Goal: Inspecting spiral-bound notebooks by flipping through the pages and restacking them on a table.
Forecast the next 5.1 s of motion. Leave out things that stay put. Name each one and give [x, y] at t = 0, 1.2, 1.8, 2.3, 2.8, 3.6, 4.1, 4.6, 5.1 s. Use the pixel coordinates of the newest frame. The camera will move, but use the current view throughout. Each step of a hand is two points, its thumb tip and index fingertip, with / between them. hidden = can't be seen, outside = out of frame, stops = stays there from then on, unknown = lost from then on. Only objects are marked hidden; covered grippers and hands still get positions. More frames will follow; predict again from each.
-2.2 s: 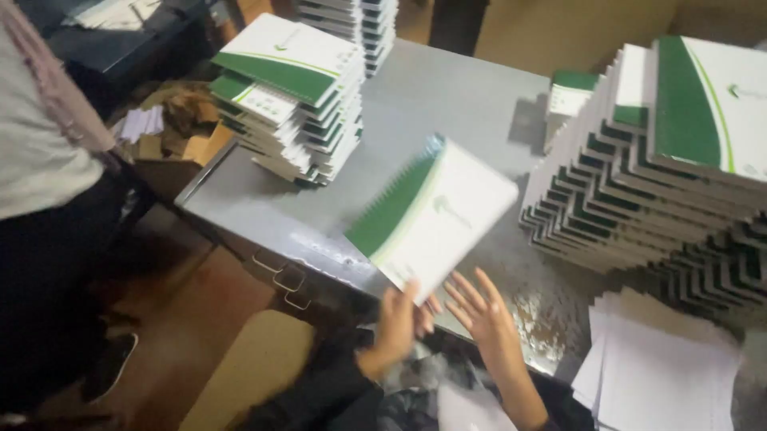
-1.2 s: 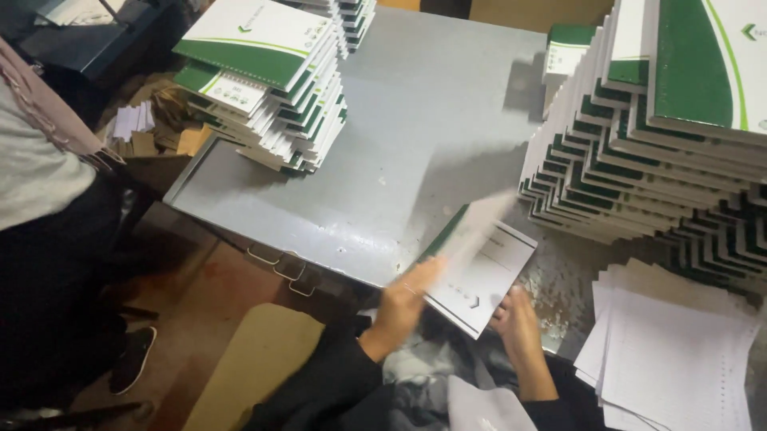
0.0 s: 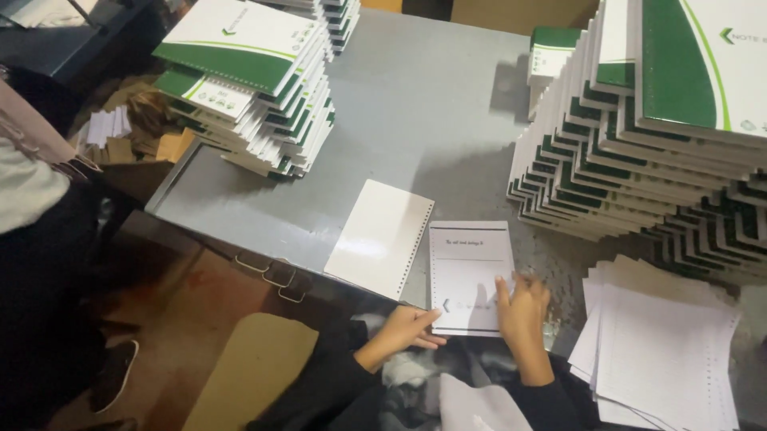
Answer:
block of punched notebook pages: [471, 278] [489, 271] [437, 305] [489, 354] [598, 313] [489, 281] [487, 288] [466, 283] [484, 299]
white punched notebook back cover: hidden [481, 277] [481, 277] [481, 277] [462, 272] [517, 280] stops
left hand: [441, 311]/[432, 329] [397, 250]/[442, 269] [418, 295]/[421, 270] [449, 264]/[462, 250] [473, 314]/[461, 270] [436, 270]/[439, 251] [427, 272]/[433, 254] [438, 314]/[430, 303] [438, 282]/[433, 248]
right hand: [501, 280]/[515, 275] [527, 341]/[524, 311] [466, 371]/[479, 320] [538, 361]/[537, 348] [648, 348]/[656, 337] [532, 299]/[535, 288] [518, 307]/[522, 303] [499, 310]/[513, 295] [515, 328]/[525, 300]

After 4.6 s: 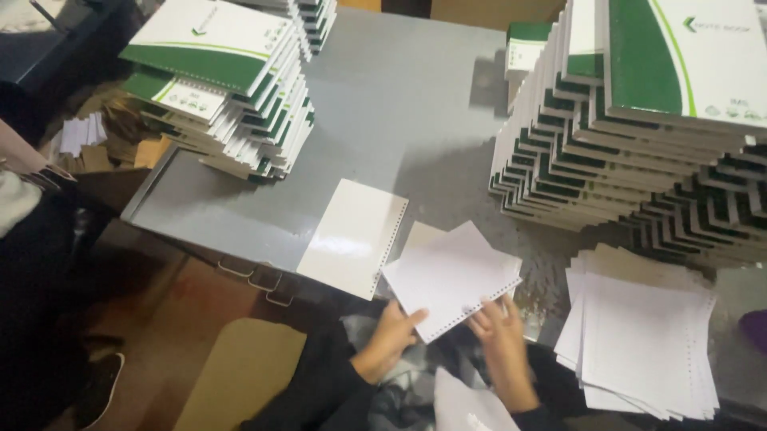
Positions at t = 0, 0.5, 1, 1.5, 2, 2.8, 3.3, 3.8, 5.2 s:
block of punched notebook pages: [453, 279] [470, 294] [432, 302] [456, 303] [457, 308] [447, 284] [439, 280] [445, 281] [446, 279]
left hand: [426, 311]/[418, 300] [424, 278]/[418, 245] [420, 265]/[420, 252] [435, 299]/[433, 282] [433, 303]/[432, 281] [459, 279]/[462, 273] [454, 270]/[468, 274] [466, 276]/[470, 272] [469, 275]/[471, 275]
right hand: [486, 303]/[499, 288] [501, 321]/[510, 293] [460, 333]/[465, 316] [495, 303]/[504, 288] [492, 313]/[489, 295] [487, 287]/[476, 275] [455, 288]/[483, 260] [463, 290]/[493, 263] [463, 294]/[491, 265]

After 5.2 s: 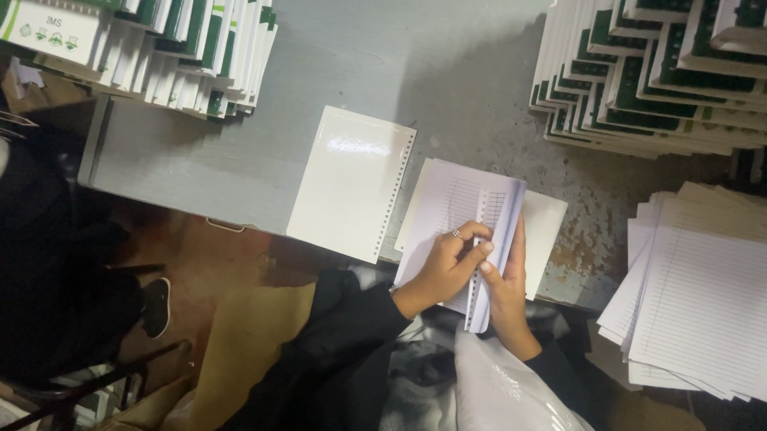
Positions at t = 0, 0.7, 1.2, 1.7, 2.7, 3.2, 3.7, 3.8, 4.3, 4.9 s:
left hand: [492, 242]/[495, 240] [490, 243]/[495, 240] [491, 244]/[496, 241] [475, 240]/[492, 233] [491, 244]/[494, 239] [489, 247]/[496, 236] [493, 246]/[496, 238] [492, 245]/[496, 237] [478, 240]/[494, 234] [492, 244]/[495, 239]

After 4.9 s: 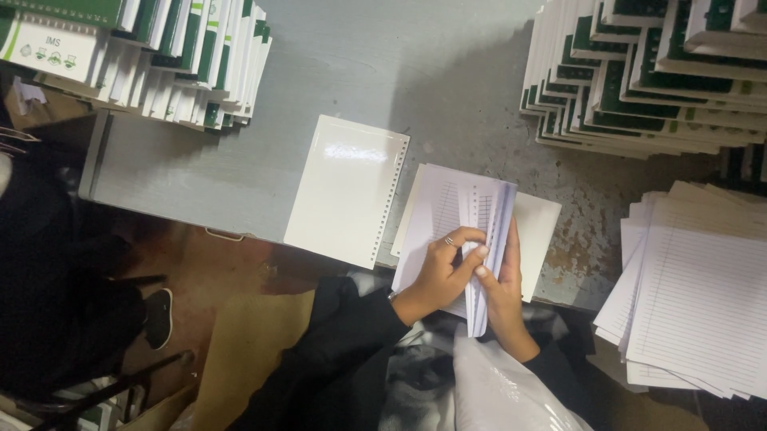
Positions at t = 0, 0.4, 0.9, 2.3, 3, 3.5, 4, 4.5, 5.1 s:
block of punched notebook pages: [458, 247] [467, 250] [462, 259] [537, 253] [471, 248] [480, 240] [476, 250] [472, 248] [567, 242]
white punched notebook back cover: [536, 237] [536, 237] [536, 237] [536, 237] [536, 237] [536, 237] [536, 237] [499, 241] [459, 245]
few lined punched sheets: hidden hidden [473, 263] [686, 381] stops
left hand: [486, 247]/[489, 241] [468, 242]/[471, 244] [461, 255]/[466, 204] [421, 273]/[429, 250] [412, 250]/[406, 218] [415, 237]/[405, 207] [412, 249]/[410, 216] [409, 243]/[400, 210] [442, 268]/[452, 231]
right hand: [477, 262]/[515, 216] [503, 262]/[552, 227] [509, 292]/[516, 260] [587, 317]/[597, 301] [511, 282]/[521, 251] [530, 268]/[534, 257] [522, 271]/[538, 245] [522, 289]/[532, 249] [604, 310]/[624, 267]

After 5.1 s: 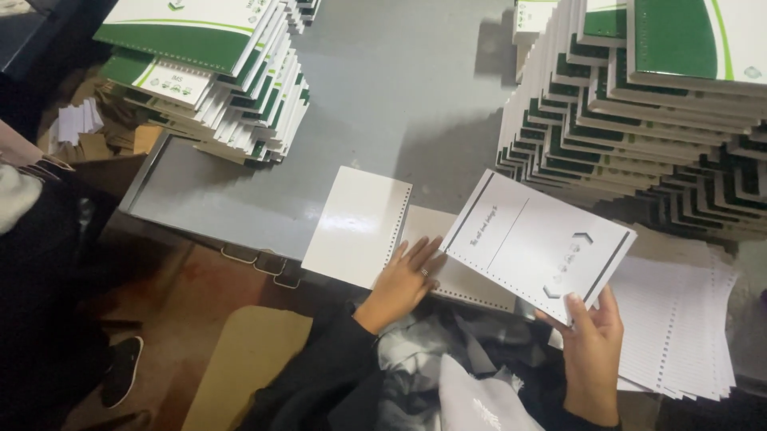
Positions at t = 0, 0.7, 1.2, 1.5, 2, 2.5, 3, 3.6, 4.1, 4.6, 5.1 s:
block of punched notebook pages: [538, 245] [548, 241] [472, 253] [465, 252] [468, 262] [467, 262] [468, 265] [469, 259] [468, 261] [454, 252] [455, 252]
white punched notebook back cover: [453, 263] [448, 255] [452, 241] [455, 233] [455, 233] [455, 233] [455, 233] [455, 233] [455, 233] hidden hidden
left hand: [439, 283]/[448, 250] [416, 265]/[411, 235] [398, 234]/[425, 237] [408, 243]/[391, 222] [412, 261]/[414, 237] [406, 257]/[410, 238] [402, 262]/[400, 241] [407, 263]/[397, 236] [398, 254]/[405, 251] [401, 255]/[394, 242] [400, 245]/[393, 238]
right hand: [569, 295]/[581, 265] [580, 296]/[595, 261] [514, 291]/[522, 257] [503, 279]/[519, 255] [498, 285]/[515, 255] [507, 284]/[509, 273] [514, 289]/[514, 277] [510, 285]/[511, 274] [511, 286]/[511, 273] [504, 282]/[517, 263] [505, 283]/[517, 267]

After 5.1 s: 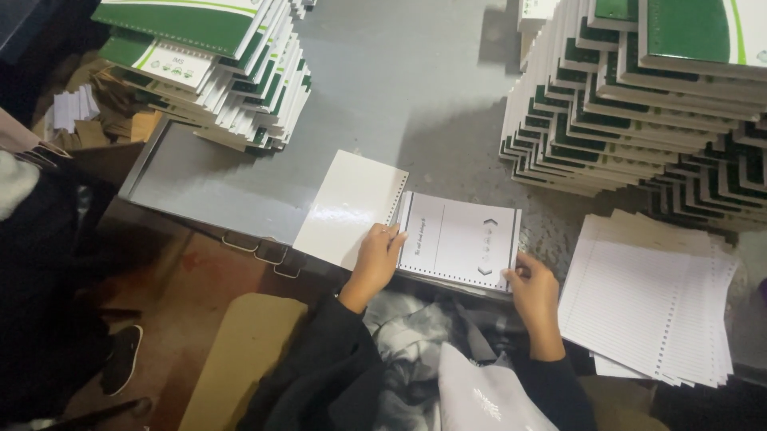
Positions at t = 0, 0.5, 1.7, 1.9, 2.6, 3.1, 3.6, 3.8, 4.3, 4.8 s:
green and white notebook front cover: [351, 210] [351, 210] [351, 210] [351, 210] [351, 210] [351, 210] [350, 205] [318, 190] [450, 226] [461, 232]
left hand: [404, 233]/[396, 227] [401, 234]/[394, 228] [407, 275]/[395, 236] [407, 275]/[396, 229] [405, 275]/[397, 234] [405, 277]/[395, 227] [329, 260]/[346, 219] [289, 234]/[300, 250] [439, 290]/[430, 265] [406, 244]/[393, 226]
right hand: [507, 273]/[519, 257] [504, 272]/[519, 252] [510, 290]/[520, 259] [498, 299]/[517, 260] [500, 296]/[517, 262] [499, 297]/[519, 259] [506, 288]/[509, 263] [474, 299]/[466, 285] [501, 286]/[512, 276] [515, 249]/[530, 233]

